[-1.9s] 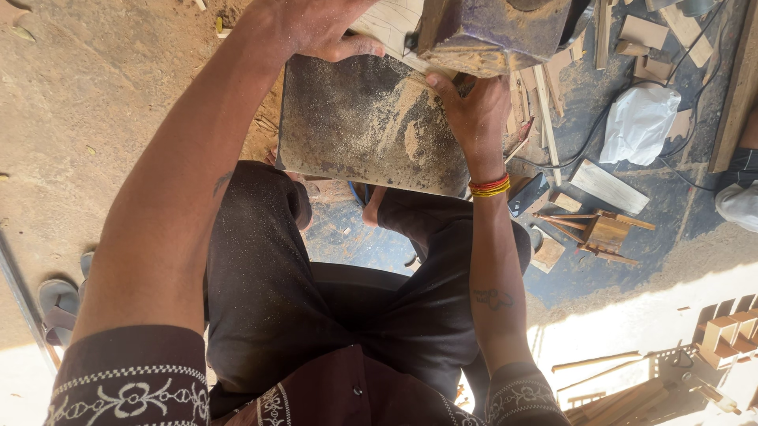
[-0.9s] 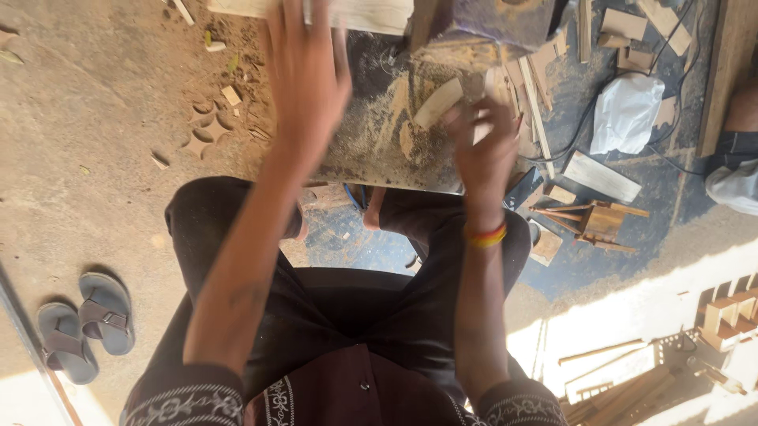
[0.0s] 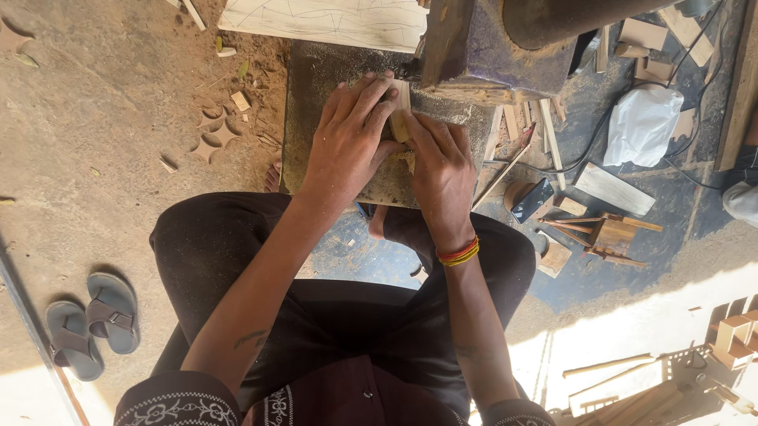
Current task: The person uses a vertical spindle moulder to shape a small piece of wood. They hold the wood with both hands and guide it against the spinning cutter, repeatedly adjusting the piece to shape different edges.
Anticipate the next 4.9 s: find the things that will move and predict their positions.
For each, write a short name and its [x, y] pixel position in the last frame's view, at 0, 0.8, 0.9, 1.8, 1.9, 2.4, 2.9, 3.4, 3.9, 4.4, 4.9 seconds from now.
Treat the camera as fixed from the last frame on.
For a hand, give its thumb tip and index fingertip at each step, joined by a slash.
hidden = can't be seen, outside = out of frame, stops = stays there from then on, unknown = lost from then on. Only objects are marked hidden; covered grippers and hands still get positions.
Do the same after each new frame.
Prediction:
left hand: [397, 151]/[393, 95] [401, 151]/[399, 100] [401, 149]/[397, 99] [404, 144]/[399, 94] [404, 144]/[398, 94] [407, 142]/[401, 91] [407, 140]/[402, 86] [409, 137]/[401, 83] [403, 138]/[396, 86] [402, 135]/[396, 82] [398, 130]/[394, 80]
right hand: [411, 139]/[409, 115] [423, 141]/[412, 111] [425, 142]/[413, 111] [428, 140]/[412, 109] [429, 140]/[412, 110] [429, 137]/[413, 108] [426, 133]/[417, 110] [428, 136]/[416, 111] [427, 132]/[415, 110] stops

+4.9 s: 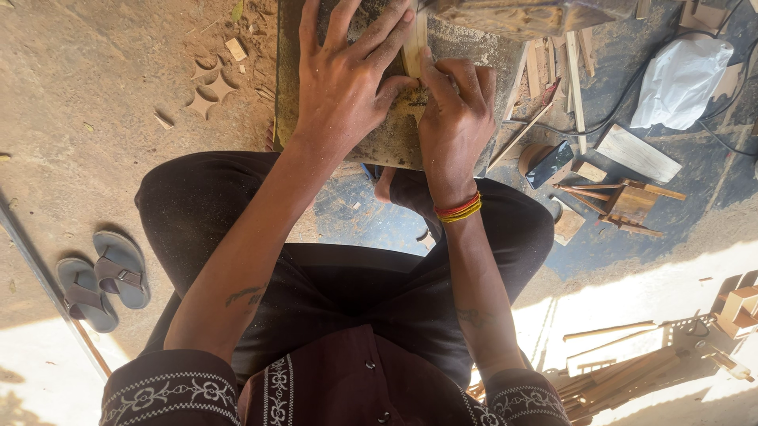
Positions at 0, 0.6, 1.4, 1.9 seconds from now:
left hand: [406, 83]/[403, 21] [403, 78]/[404, 15] [404, 72]/[403, 11] [400, 69]/[398, 15]

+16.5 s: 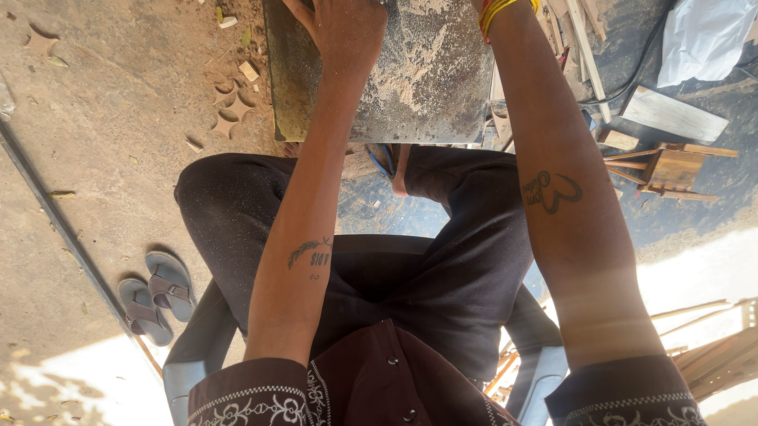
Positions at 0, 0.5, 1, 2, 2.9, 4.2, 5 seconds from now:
small curved wood piece: hidden hidden outside [397, 93] [434, 97] [598, 77] [479, 103]
thin curved wood strip: hidden hidden [354, 4] hidden [429, 121] hidden hidden

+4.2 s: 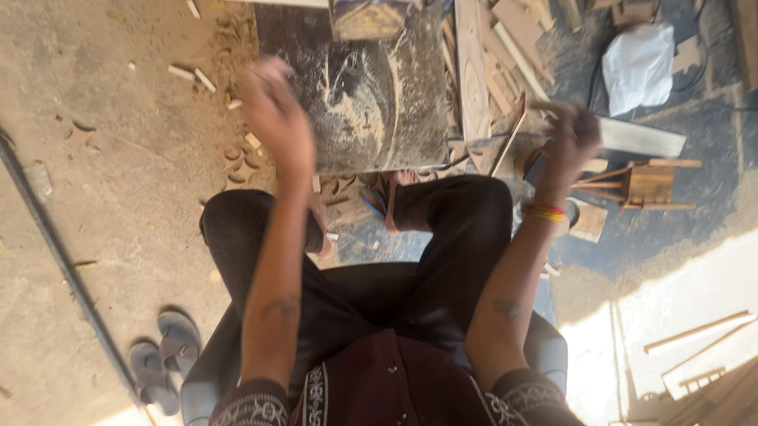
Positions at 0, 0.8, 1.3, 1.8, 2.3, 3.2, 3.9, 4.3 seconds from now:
pale wooden board with pencil marks: [290, 2] outside [270, 37] [267, 189] [285, 161] [289, 126] [293, 106] [309, 107]
small curved wood piece: [550, 109] [451, 139] [379, 161] [379, 160] [351, 124] [362, 103] [367, 75] [380, 60]
left hand: [275, 71]/[284, 67] [231, 14]/[241, 24] [233, 74]/[247, 84] [229, 220]/[230, 208] [248, 188]/[238, 182] [250, 142]/[219, 140] [350, 113]/[325, 61] [368, 105]/[334, 52]
right hand: [565, 117]/[569, 108] [559, 144]/[552, 143] [419, 176]/[412, 173] [408, 153]/[408, 140] [349, 138]/[352, 113] [374, 94]/[387, 89] [383, 62]/[396, 59] [394, 48]/[416, 48]

